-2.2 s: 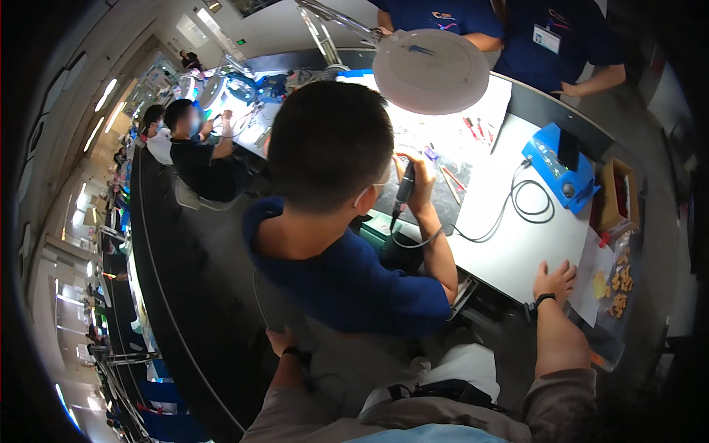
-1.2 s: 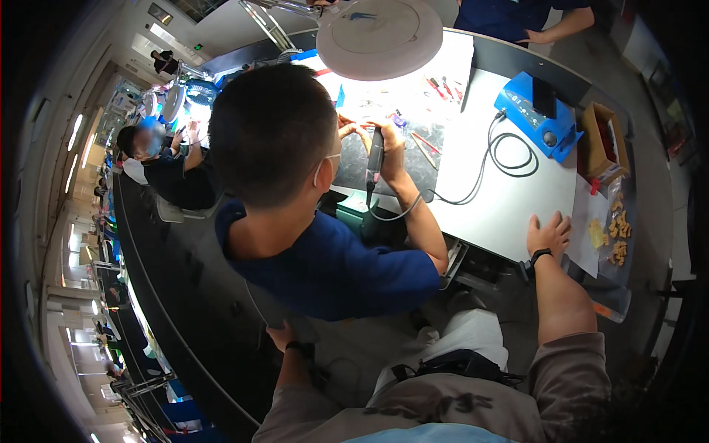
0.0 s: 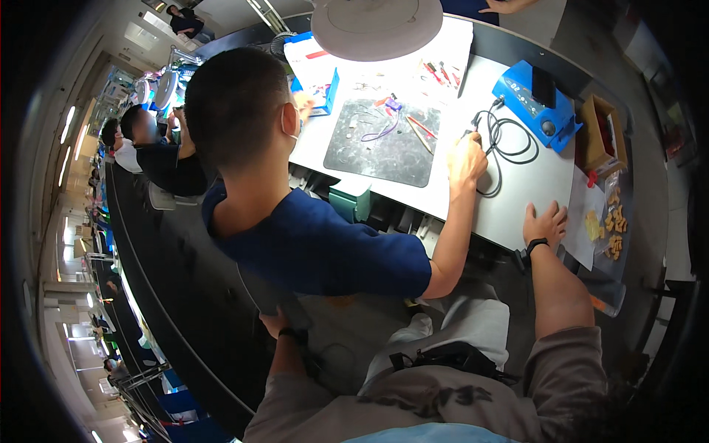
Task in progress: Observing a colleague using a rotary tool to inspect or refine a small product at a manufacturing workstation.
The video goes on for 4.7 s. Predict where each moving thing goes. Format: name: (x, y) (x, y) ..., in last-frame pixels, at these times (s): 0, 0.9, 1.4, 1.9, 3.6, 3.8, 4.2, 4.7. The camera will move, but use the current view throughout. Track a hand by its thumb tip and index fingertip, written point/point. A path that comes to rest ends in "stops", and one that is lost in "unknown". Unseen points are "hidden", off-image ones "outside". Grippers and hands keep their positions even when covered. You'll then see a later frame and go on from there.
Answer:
left hand: (279, 306)/(260, 311) (277, 306)/(259, 310) (278, 304)/(259, 310) (277, 305)/(258, 310) (278, 306)/(258, 311) (261, 299)/(247, 301) (222, 305)/(228, 292) (251, 303)/(246, 299)

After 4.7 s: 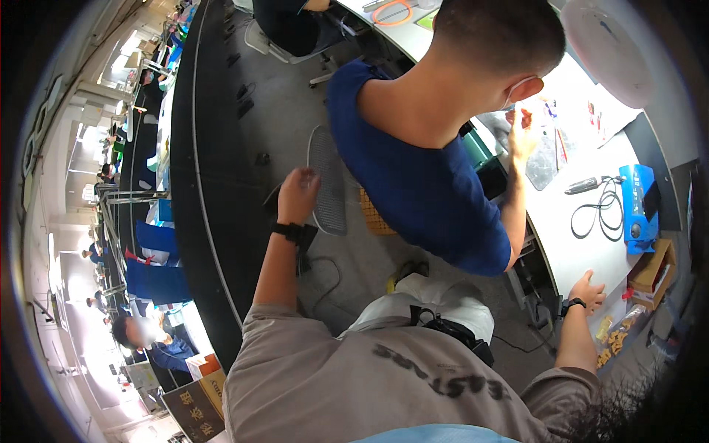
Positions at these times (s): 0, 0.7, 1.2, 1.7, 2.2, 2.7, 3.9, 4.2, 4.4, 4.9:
left hand: (314, 179)/(310, 172) (356, 311)/(362, 299) (321, 231)/(317, 228) (317, 200)/(296, 197) unknown

